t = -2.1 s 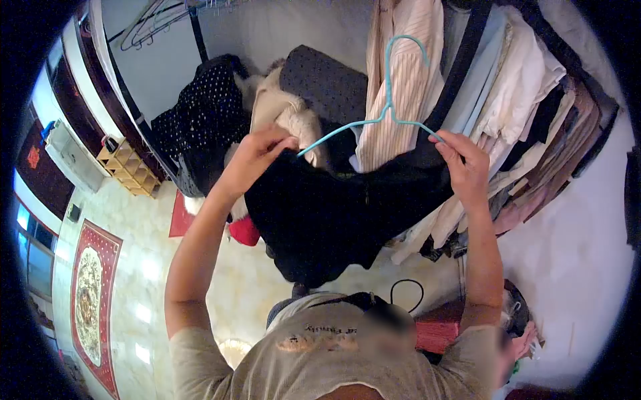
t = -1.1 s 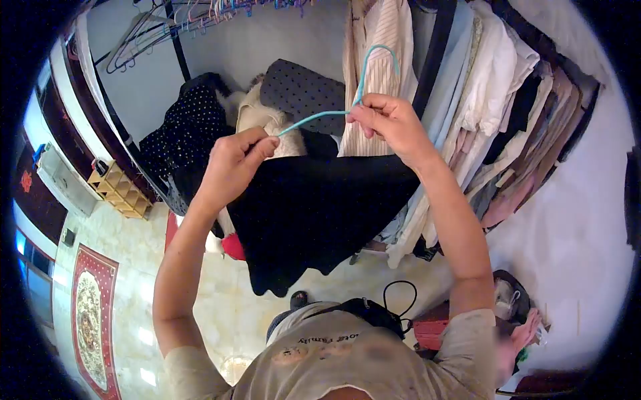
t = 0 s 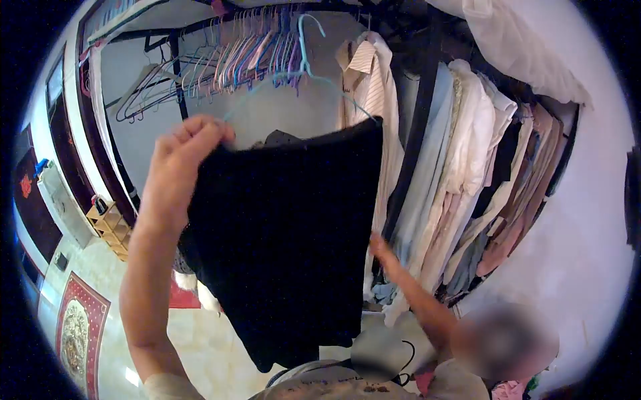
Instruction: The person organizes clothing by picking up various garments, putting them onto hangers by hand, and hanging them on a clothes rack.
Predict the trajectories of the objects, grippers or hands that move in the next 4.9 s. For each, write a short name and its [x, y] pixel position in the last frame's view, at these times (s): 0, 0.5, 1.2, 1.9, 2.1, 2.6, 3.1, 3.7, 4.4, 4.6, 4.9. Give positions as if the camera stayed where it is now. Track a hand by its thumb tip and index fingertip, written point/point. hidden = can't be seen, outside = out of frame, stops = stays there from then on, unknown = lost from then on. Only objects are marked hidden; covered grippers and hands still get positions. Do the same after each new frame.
black garment: [285, 240] [270, 165] [328, 168] [299, 192] [278, 212] [265, 245] [305, 253] [321, 272] [310, 294] [308, 293] [313, 291]
light teal wire hanger: [304, 72] [311, 20] [331, 20] [308, 52] [305, 60] [237, 92] [277, 132] [340, 224] [347, 255] [358, 249] [353, 258]
left hand: [217, 128]/[226, 142] [242, 23]/[257, 25] [330, 29]/[328, 34] [273, 96]/[280, 104] [245, 123]/[253, 131] [198, 170]/[206, 177] [220, 202]/[228, 208] [299, 290]/[301, 272] [300, 296]/[295, 272] [301, 300]/[298, 286] [311, 296]/[308, 282]
right hand: [378, 241]/[370, 234] [293, 293]/[293, 280] [331, 210]/[329, 204] [326, 234]/[326, 227] [326, 215]/[330, 201] [306, 260]/[292, 246] [325, 246]/[321, 231] [338, 249]/[328, 231] [318, 259]/[318, 249] [347, 240]/[345, 237] [347, 252]/[339, 256]

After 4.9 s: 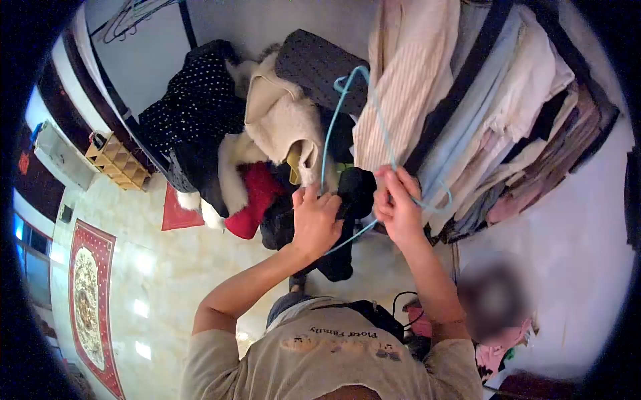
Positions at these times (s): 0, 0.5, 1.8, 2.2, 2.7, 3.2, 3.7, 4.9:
black garment: [340, 215] [383, 241] [476, 337] [477, 325] [455, 348] hidden [331, 125] [377, 52]
light teal wire hanger: [397, 182] [375, 232] [476, 251] [469, 239] [462, 211] [424, 144] outside hidden
left hand: [337, 221]/[337, 204] [346, 188]/[339, 181] [384, 227]/[381, 221] [403, 279]/[397, 260] [409, 309]/[413, 294] [399, 273]/[403, 267] [406, 7]/[410, 21] [347, 71]/[340, 66]
right hand: [391, 174]/[380, 177] [361, 233]/[355, 230] [467, 250]/[459, 258] [457, 234]/[449, 242] [452, 201]/[447, 208] [426, 131]/[415, 149] [406, 80]/[414, 73] [388, 164]/[400, 152]

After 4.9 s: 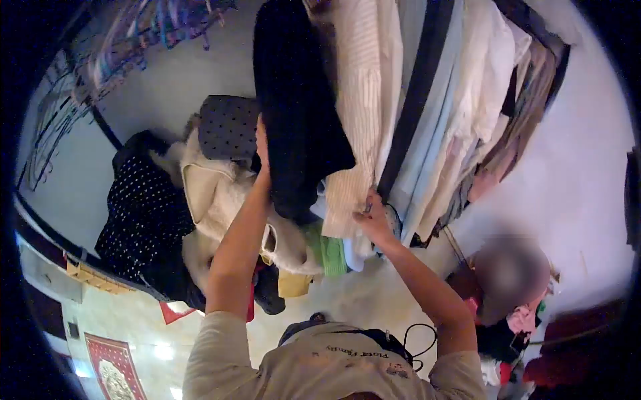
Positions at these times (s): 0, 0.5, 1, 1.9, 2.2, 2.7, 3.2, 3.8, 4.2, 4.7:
black garment: [298, 115] [322, 122] [294, 126] stops
pink garment: [523, 318] [523, 318] [523, 318] [532, 305] [527, 304] [589, 262] [599, 303] [514, 367] [486, 378] [485, 373]
left hand: [275, 128]/[266, 123] [315, 156]/[309, 147] [358, 238]/[348, 225] [519, 320]/[531, 309] [524, 311]/[524, 306] [609, 234]/[607, 233] unknown
right hand: [355, 212]/[364, 193] [387, 290]/[385, 285] [525, 370]/[515, 360] [563, 384]/[561, 378] [572, 364]/[567, 360] [557, 341]/[555, 339] [567, 310]/[571, 301] [578, 325]/[569, 311] [534, 362]/[524, 356] [535, 333]/[537, 320]

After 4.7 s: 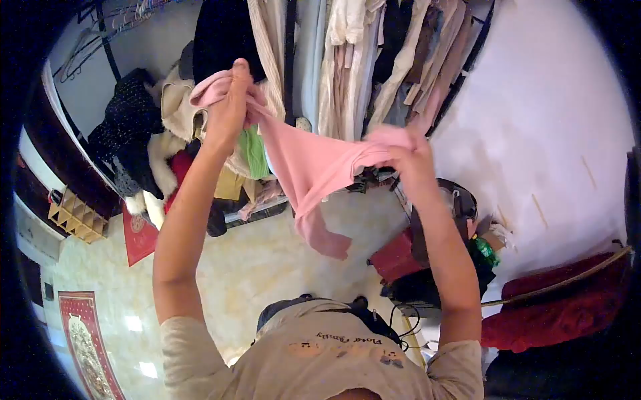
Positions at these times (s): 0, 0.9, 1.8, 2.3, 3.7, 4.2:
pink garment: [316, 165] [250, 173] [156, 90] [126, 77] [143, 103] [118, 122]
bright blue wire hanger: hidden hidden hidden [90, 30] [110, 84] [123, 106]
left hand: [243, 62]/[255, 103] [165, 97]/[173, 117] [152, 56]/[161, 65] [101, 29]/[100, 33] [124, 114]/[117, 103] [141, 120]/[141, 116]
right hand: [390, 147]/[386, 132] [363, 68]/[353, 66] [182, 105]/[185, 109] [181, 94]/[184, 98] [116, 74]/[118, 80] [130, 104]/[136, 102]

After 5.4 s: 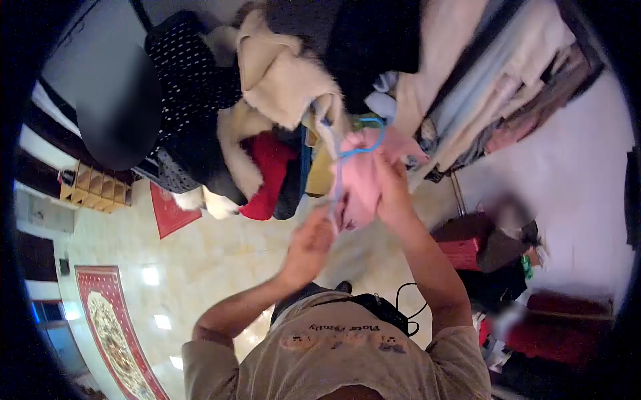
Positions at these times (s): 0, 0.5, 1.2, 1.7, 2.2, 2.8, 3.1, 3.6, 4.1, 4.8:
pink garment: [369, 175] [406, 242] [472, 270] [411, 296] [463, 307] [420, 317] [429, 303] [451, 280] [424, 317] [435, 302]
bright blue wire hanger: [340, 157] [427, 225] [430, 255] [473, 274] [521, 296] [501, 306] [495, 309] [518, 286] [484, 278] [509, 291]
left hand: [329, 229]/[337, 210] [411, 255]/[397, 232] [498, 228]/[484, 214] [353, 278]/[341, 262] [442, 272]/[438, 268] [400, 242]/[390, 241] [415, 286]/[411, 281] [432, 274]/[430, 263] [440, 334]/[450, 328] [428, 223]/[416, 227]
right hand: [374, 157]/[367, 147] [426, 236]/[408, 230] [421, 260]/[422, 255] [475, 281]/[467, 284] [519, 302]/[511, 306] [503, 313]/[491, 317] [497, 314]/[486, 319] [517, 289]/[509, 294] [484, 284]/[476, 289] [510, 298]/[500, 300]

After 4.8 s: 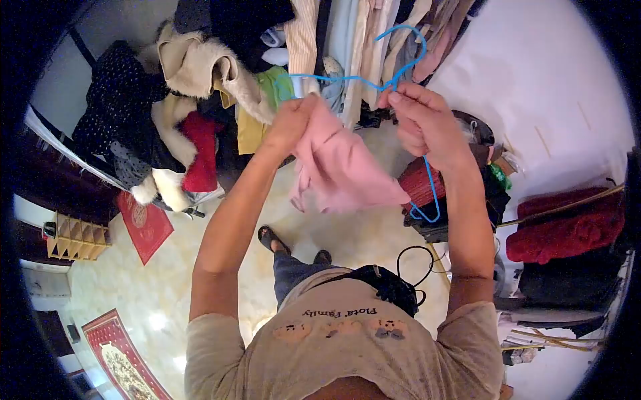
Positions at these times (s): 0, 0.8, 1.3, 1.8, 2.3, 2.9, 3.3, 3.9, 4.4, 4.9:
black garment: [245, 25] [245, 25] [245, 25] [245, 25] [245, 25] outside outside outside outside outside
pink garment: [340, 165] [331, 145] [351, 114] [295, 69] outside outside outside outside outside outside
bright blue wire hanger: [387, 88] [384, 65] [381, 12] outside outside hidden outside outside hidden hidden
left hand: [307, 100]/[306, 115] [383, 195]/[375, 184] [272, 74]/[265, 67] [234, 23]/[240, 36] [116, 11]/[133, 22] unknown
right hand: [396, 96]/[387, 107] [392, 72]/[382, 78] [399, 19]/[384, 27] outside outside outside outside outside outside unknown

